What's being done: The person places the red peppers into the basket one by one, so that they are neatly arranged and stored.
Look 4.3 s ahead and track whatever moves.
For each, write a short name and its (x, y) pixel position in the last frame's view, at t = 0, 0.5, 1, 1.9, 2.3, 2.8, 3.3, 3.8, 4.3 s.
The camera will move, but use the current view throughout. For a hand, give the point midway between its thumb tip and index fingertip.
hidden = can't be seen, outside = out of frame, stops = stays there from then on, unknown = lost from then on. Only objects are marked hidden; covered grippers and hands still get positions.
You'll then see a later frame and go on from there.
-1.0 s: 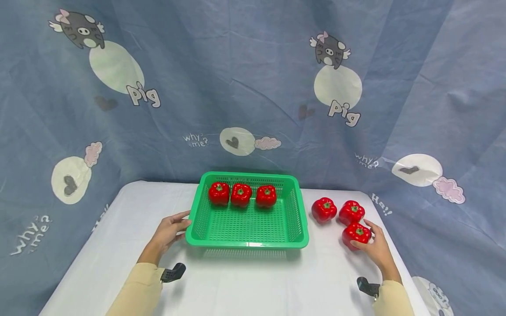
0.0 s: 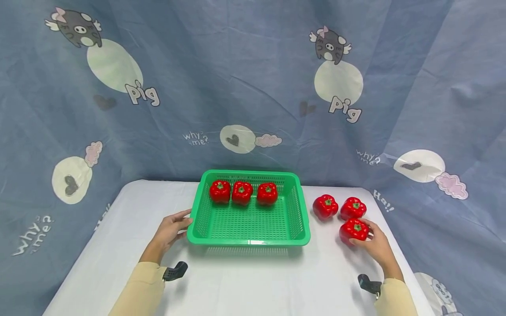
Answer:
red bell pepper: (354, 232) (349, 224) (338, 214) (316, 200) (303, 197) (290, 196) (277, 198) (259, 200) (243, 202)
right hand: (347, 228) (342, 220) (331, 211) (308, 197) (295, 194) (281, 194) (270, 195) (252, 196) (236, 199)

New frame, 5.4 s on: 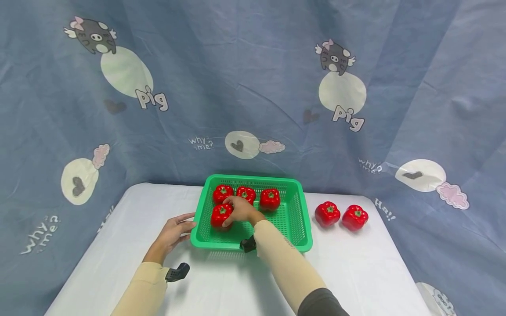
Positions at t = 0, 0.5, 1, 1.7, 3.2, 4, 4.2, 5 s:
right hand: (216, 213) (213, 215) (212, 215) (224, 211) (307, 195) (320, 204) (320, 205) (316, 208)

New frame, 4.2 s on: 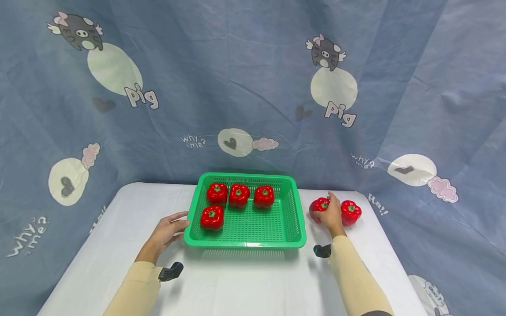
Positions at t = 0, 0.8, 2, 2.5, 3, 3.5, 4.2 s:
red bell pepper: (320, 209) (317, 208) (313, 194) (305, 192) (290, 193) (274, 196) (260, 203)
right hand: (314, 201) (310, 205) (306, 190) (298, 188) (284, 190) (268, 195) (252, 201)

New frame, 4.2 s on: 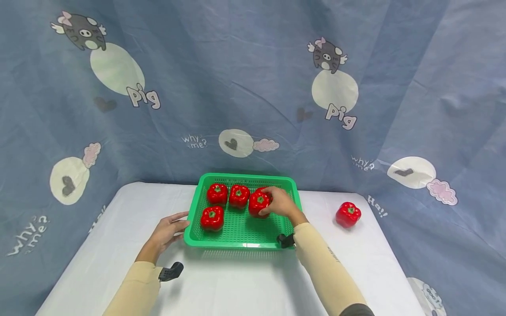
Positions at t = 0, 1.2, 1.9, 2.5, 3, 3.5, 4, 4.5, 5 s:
red bell pepper: (260, 204) (245, 214) stops
right hand: (253, 201) (238, 211) (237, 213) (237, 212) (246, 203) (275, 193) (303, 192) (329, 199) (340, 206)

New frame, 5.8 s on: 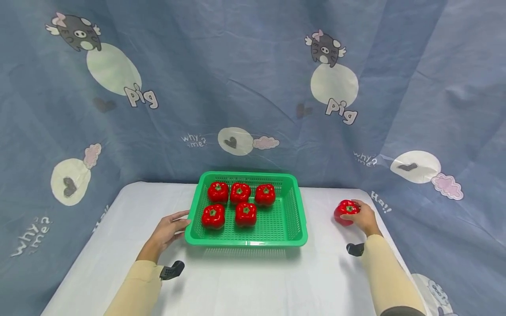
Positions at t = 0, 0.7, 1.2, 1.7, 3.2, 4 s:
red bell pepper: (346, 212) (331, 211) (323, 207) (320, 205) (286, 202) (275, 213)
right hand: (338, 207) (323, 206) (316, 202) (312, 200) (279, 198) (269, 209)

